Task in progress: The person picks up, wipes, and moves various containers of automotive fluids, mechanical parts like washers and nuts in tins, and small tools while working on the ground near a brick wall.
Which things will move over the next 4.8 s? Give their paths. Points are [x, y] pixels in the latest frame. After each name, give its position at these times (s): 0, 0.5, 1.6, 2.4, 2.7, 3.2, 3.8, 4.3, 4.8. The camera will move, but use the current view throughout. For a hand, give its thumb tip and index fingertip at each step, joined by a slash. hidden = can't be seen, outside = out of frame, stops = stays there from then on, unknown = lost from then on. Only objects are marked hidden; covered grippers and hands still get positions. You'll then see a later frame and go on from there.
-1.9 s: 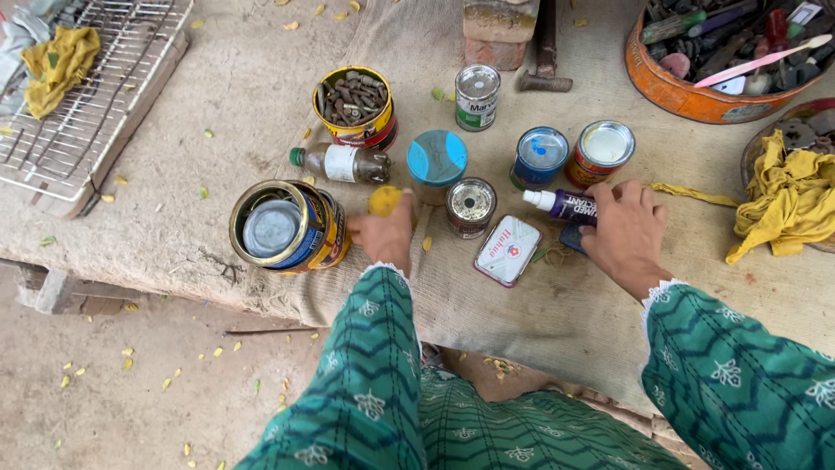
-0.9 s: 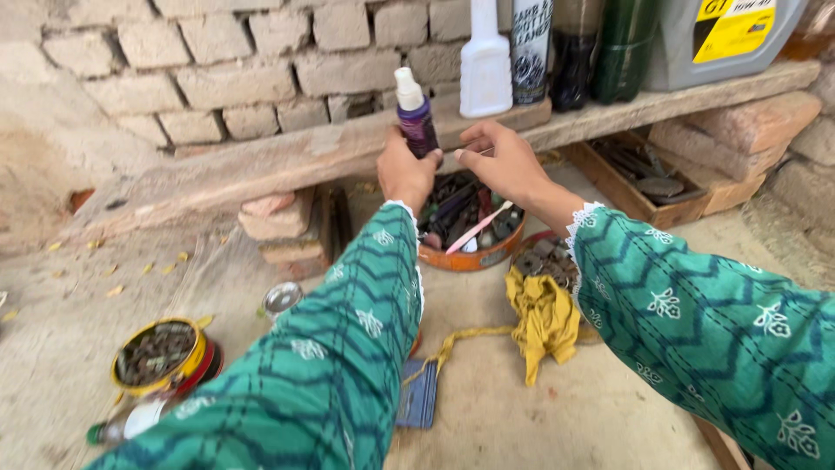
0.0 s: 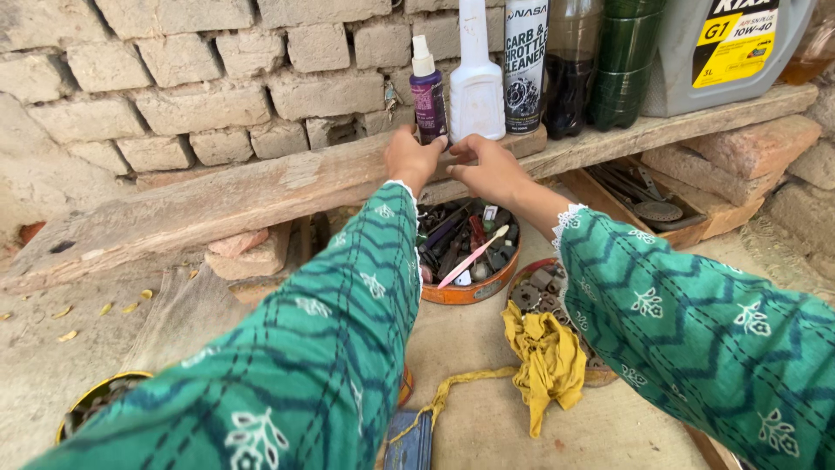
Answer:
small purple spray bottle: [428, 99] hidden hidden [446, 74] stops
plastic jar with blue lid: hidden hidden [256, 377] [310, 192] [380, 112] [396, 112] [391, 106] stops
left hand: [443, 141]/[418, 130] [410, 273]/[394, 262] [194, 444]/[200, 428] [330, 230]/[305, 207] [379, 158]/[360, 134] [393, 152]/[379, 119] [409, 227]/[414, 226] [417, 363]/[417, 357] [533, 462]/[524, 441]
right hand: [452, 171]/[455, 151] [420, 302]/[394, 320] [259, 407]/[290, 327] [306, 211]/[362, 151] [363, 132]/[424, 74] [403, 136]/[436, 104] [425, 225]/[426, 229] [443, 381]/[423, 417] [611, 466]/outside

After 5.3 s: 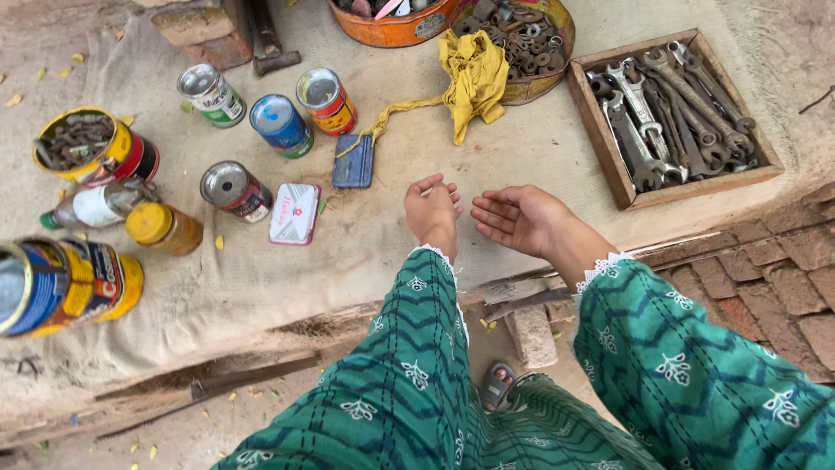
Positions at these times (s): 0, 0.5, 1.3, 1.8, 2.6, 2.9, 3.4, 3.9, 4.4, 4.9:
left hand: [440, 187]/[439, 178] [475, 172]/[479, 163] [522, 90]/[524, 79] outside outside outside outside outside outside/[522, 35] outside
right hand: [500, 195]/[486, 197] [515, 195]/[507, 192] [589, 29]/[583, 34] outside outside outside outside outside outside outside

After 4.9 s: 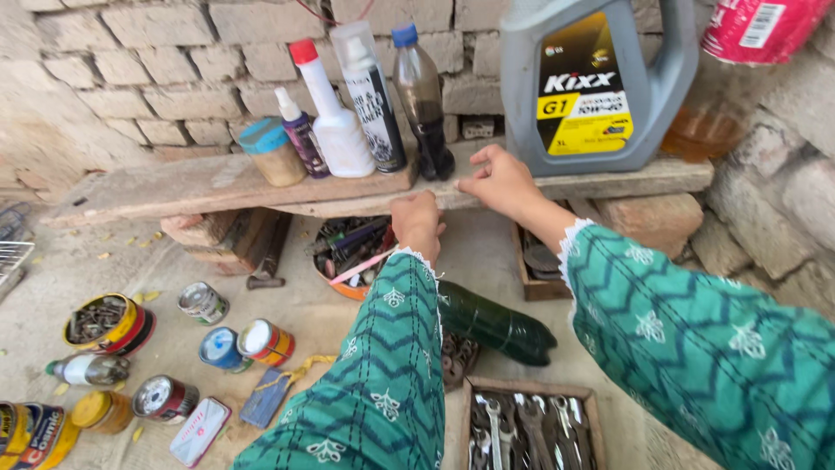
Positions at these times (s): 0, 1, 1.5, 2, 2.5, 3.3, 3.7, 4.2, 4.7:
blue-capped bottle of dark liquid: [423, 104] [432, 128] [350, 237] [293, 274] [320, 279] [310, 276] stops
carb cleaner spray can: [369, 101] [369, 101] [369, 101] [369, 101] [369, 101] [371, 125] [283, 258] [241, 304] [260, 263]
left hand: [429, 196]/[430, 197] [427, 179]/[388, 171] [391, 238]/[339, 229] [319, 271]/[273, 272] [321, 243]/[284, 236] [387, 180]/[340, 161] [320, 240]/[283, 240] [248, 271]/[204, 278] [262, 250]/[225, 251]
right hand: [459, 186]/[475, 162] [436, 201]/[461, 177] [413, 297]/[421, 261] [413, 257]/[412, 247] [400, 185]/[421, 159] [384, 195]/[413, 167] [368, 298]/[368, 259] [369, 301]/[366, 281] [376, 213]/[380, 195]

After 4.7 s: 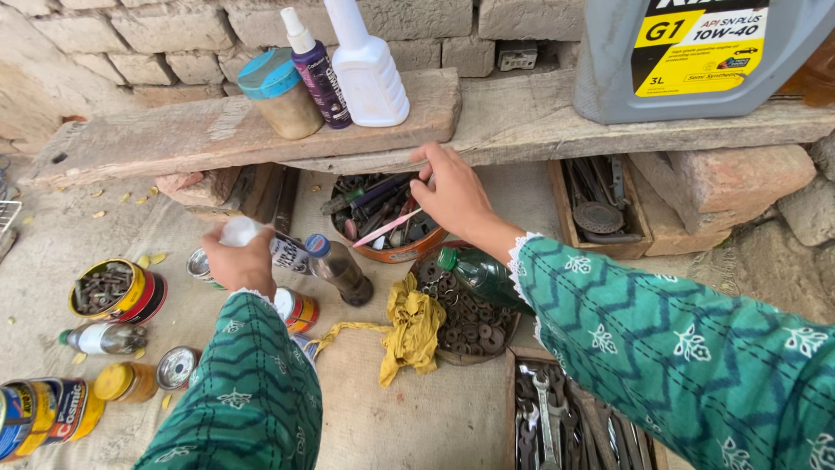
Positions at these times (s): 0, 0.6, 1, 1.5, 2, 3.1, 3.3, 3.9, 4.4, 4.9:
small purple spray bottle: [320, 78] [320, 78] [320, 78] [320, 78] [320, 78] [320, 78] [331, 85] [318, 73] [342, 171] [390, 248]
carb cleaner spray can: [274, 248] [298, 261] [297, 268] [239, 300] stops
white bottle with red cap: [367, 72] [371, 72] [374, 72] [369, 128] [348, 322] [331, 347] stops
left hand: [272, 227]/[227, 230] [289, 229]/[238, 229] [284, 233]/[241, 234] [288, 215]/[247, 205] [338, 290]/[312, 292] [309, 160]/[294, 152] [348, 127]/[323, 114] [357, 84]/[303, 97] [376, 180]/[319, 160] [368, 239]/[363, 222]
right hand: [415, 186]/[418, 162] [385, 129]/[410, 88] [380, 118]/[407, 79] [384, 181]/[410, 148] [382, 337]/[386, 292] [375, 158]/[389, 125] [368, 148]/[388, 105] [364, 149]/[375, 109] [364, 179]/[364, 154] [389, 242]/[397, 226]

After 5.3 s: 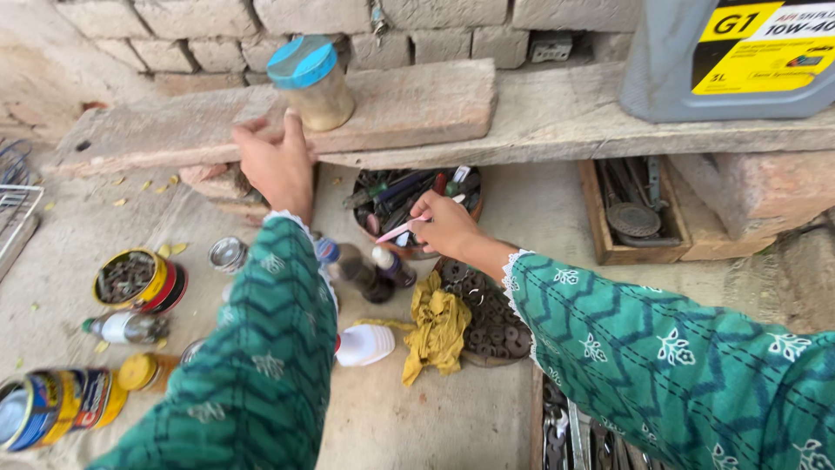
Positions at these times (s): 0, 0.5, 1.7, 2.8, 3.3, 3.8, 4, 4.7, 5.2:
plastic jar with blue lid: [312, 84] [307, 77] [411, 361] hidden hidden [393, 362] stops
green plastic bottle: [524, 295] [524, 295] [556, 298] [590, 328] [590, 328] [590, 328] [590, 328] [557, 280] [743, 206]
grey Kixx oil jug: [737, 55] [737, 55] [737, 55] outside [774, 91] outside [819, 277] [748, 310] [748, 310]
left hand: [295, 117]/[272, 126] [334, 69]/[262, 60] [432, 373]/[373, 338] [693, 43]/[603, 11] [697, 198]/[583, 133] [729, 347]/[684, 247] [712, 315]/[668, 228] [547, 253]/[499, 270] [665, 187]/[566, 135]
right hand: [413, 226]/[417, 218] [416, 182]/[415, 184] [590, 314]/[612, 282] [816, 99]/outside [810, 198]/outside outside [780, 347]/[829, 325] [671, 335]/[674, 321] [650, 293]/[635, 285]

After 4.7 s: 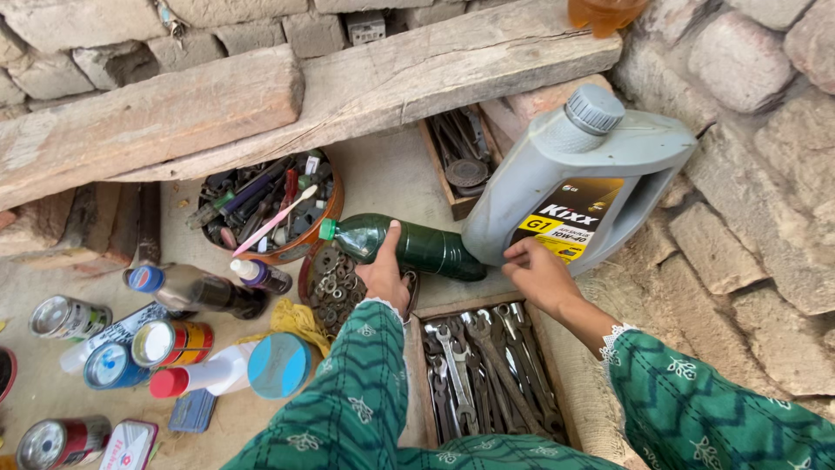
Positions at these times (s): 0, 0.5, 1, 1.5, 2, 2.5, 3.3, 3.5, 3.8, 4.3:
green plastic bottle: [402, 245] [378, 149] outside outside outside outside stops
grey Kixx oil jug: [574, 189] [574, 189] [574, 189] [574, 189] [574, 189] [574, 189] [527, 222] [515, 227] [498, 239] [479, 157]
left hand: [395, 225]/[369, 251] [423, 146]/[346, 117] outside [508, 52]/[475, 24] [521, 44]/[489, 11] [505, 65]/[477, 46] [481, 205]/[457, 227] [465, 221]/[471, 238] [431, 242]/[445, 244] [490, 302]/[432, 235]
right hand: [507, 267]/[510, 254] [449, 235]/[443, 232] [469, 78]/[517, 17] [534, 53]/[566, 10] [547, 55]/[570, 16] [585, 123]/[580, 130] [589, 268]/[604, 213] [576, 282]/[589, 220] [570, 293]/[571, 231] [558, 112]/[562, 74]

